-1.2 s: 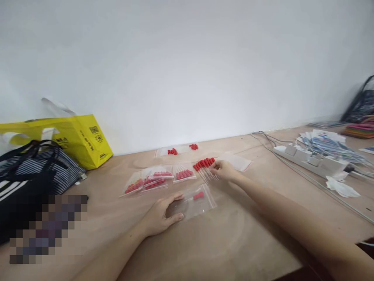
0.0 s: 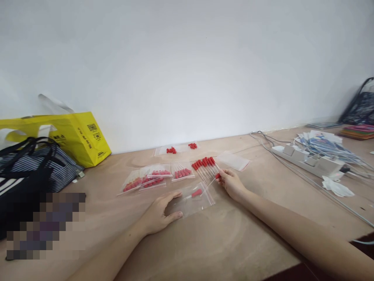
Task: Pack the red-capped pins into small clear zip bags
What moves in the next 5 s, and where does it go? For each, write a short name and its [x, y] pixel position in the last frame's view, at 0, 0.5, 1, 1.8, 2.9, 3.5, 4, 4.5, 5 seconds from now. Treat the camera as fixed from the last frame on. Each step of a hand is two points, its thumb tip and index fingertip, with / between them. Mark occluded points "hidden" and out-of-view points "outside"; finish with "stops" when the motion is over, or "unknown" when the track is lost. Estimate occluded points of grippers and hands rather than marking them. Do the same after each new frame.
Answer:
red-capped pin: [213, 181] [197, 196] [194, 199] [194, 199] hidden hidden hidden hidden hidden
red-capped pin: hidden hidden [215, 164] [217, 164] [197, 201] hidden hidden hidden hidden
red-capped pin: hidden hidden hidden hidden hidden [215, 164] [214, 159] [217, 179] [200, 196]
right hand: [216, 169]/[219, 173] [201, 197]/[204, 193] [207, 158]/[206, 158] [220, 147]/[219, 154] [204, 203]/[207, 196] [212, 161]/[214, 163] [211, 157]/[212, 161] [216, 173]/[220, 170] [208, 197]/[205, 198]

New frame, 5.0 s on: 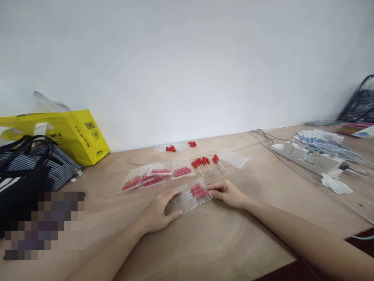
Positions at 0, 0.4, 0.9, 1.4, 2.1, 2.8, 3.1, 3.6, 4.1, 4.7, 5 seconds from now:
clear zip bag: [192, 197] [189, 196] [192, 195] [192, 196] [192, 196] [191, 195] [189, 196] [188, 196] [188, 197] [189, 199] [184, 196]
red-capped pin: hidden hidden [211, 164] [211, 162] [220, 174] [212, 184] [198, 193] [193, 196] hidden hidden hidden
left hand: [180, 211]/[182, 192] [180, 211]/[182, 191] [179, 211]/[182, 191] [179, 211]/[182, 192] [180, 210]/[182, 191] [180, 210]/[182, 191] [180, 210]/[182, 190] [180, 210]/[182, 191] [179, 211]/[183, 191] [187, 213]/[184, 191] [170, 200]/[169, 183]
right hand: [208, 195]/[205, 196] [202, 195]/[204, 193] [207, 162]/[209, 160] [205, 161]/[206, 162] [220, 170]/[222, 165] [216, 178]/[219, 175] [207, 190]/[208, 189] [203, 196]/[203, 195] [205, 200]/[210, 198] [202, 205]/[197, 190] [194, 212]/[201, 208]

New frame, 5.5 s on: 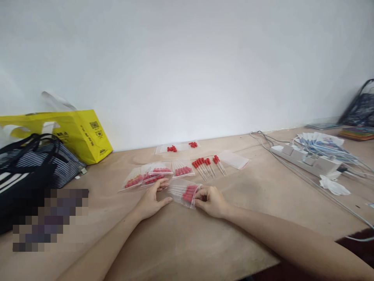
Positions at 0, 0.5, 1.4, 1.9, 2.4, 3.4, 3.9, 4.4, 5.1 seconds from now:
clear zip bag: [183, 193] [183, 194] [188, 189] [188, 187] stops
left hand: [171, 197]/[169, 181] [171, 196]/[173, 184] [182, 204]/[180, 202] [179, 199]/[182, 202] [181, 196]/[184, 196] [185, 195]/[189, 196] [180, 197]/[186, 197] [178, 198]/[184, 198] [178, 195]/[182, 196]
right hand: [197, 203]/[197, 207] [197, 196]/[199, 197] [203, 196]/[200, 197] [203, 192]/[197, 191] [203, 192]/[200, 194] [192, 194]/[189, 194] [191, 194]/[189, 195] [195, 193]/[193, 193] [198, 194]/[200, 197]

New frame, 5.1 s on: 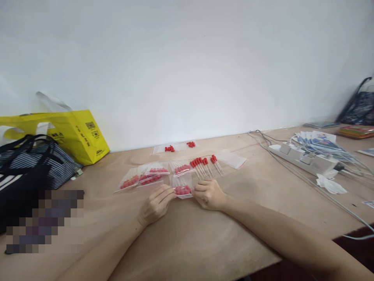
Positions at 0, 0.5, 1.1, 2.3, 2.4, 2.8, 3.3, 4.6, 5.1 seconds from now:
clear zip bag: [182, 187] [179, 190] [180, 165] stops
clear zip bag: [232, 159] [232, 159] [231, 160] [189, 198] [187, 198] [185, 197] stops
left hand: [173, 196]/[178, 197] [171, 201]/[181, 197] [175, 167]/[179, 166] [182, 204]/[187, 187] [183, 210]/[187, 192] [190, 215]/[193, 193] unknown
right hand: [194, 194]/[196, 198] [196, 199]/[194, 191] [230, 165]/[232, 165] [197, 202]/[198, 202] [203, 189]/[204, 193] [204, 198]/[200, 197] [205, 204]/[200, 201] [207, 224]/[192, 211] [201, 175]/[201, 176]

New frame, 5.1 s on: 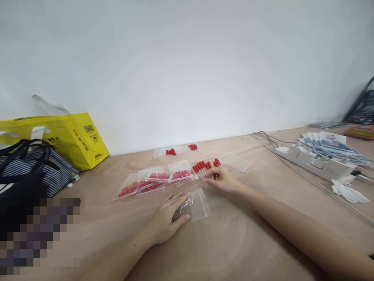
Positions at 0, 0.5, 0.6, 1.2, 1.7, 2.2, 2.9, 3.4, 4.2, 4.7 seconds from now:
red-capped pin: hidden [203, 171] [203, 170] [222, 180] [201, 200] [193, 209] [193, 208] [193, 205] hidden hidden
red-capped pin: hidden hidden hidden [203, 173] [203, 173] [203, 173] [214, 178] [222, 181] [196, 207] [195, 209]
left hand: [187, 215]/[190, 194] [187, 215]/[190, 194] [187, 215]/[190, 195] [190, 217]/[190, 195] [190, 217]/[190, 195] [193, 218]/[193, 193] [179, 227]/[184, 203] stops
right hand: [206, 181]/[205, 181] [201, 175]/[199, 172] [200, 175]/[198, 171] [222, 175]/[226, 164] [207, 191]/[207, 188] [202, 207]/[203, 209] unknown

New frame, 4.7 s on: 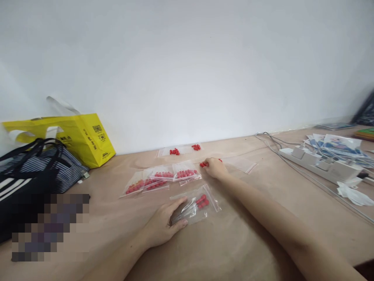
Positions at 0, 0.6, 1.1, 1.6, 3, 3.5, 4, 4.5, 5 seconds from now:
red-capped pin: [209, 169] [209, 168] [226, 180] [209, 198] [198, 208] hidden hidden hidden hidden
red-capped pin: hidden hidden hidden hidden [213, 168] [228, 177] [221, 186] [204, 204] [199, 202]
right hand: [207, 167]/[205, 166] [203, 166]/[204, 164] [226, 172]/[229, 168] [216, 191]/[218, 188] [209, 169]/[211, 168] [222, 176]/[228, 161] [221, 180]/[223, 178] [214, 203]/[214, 197] [208, 197]/[209, 198]

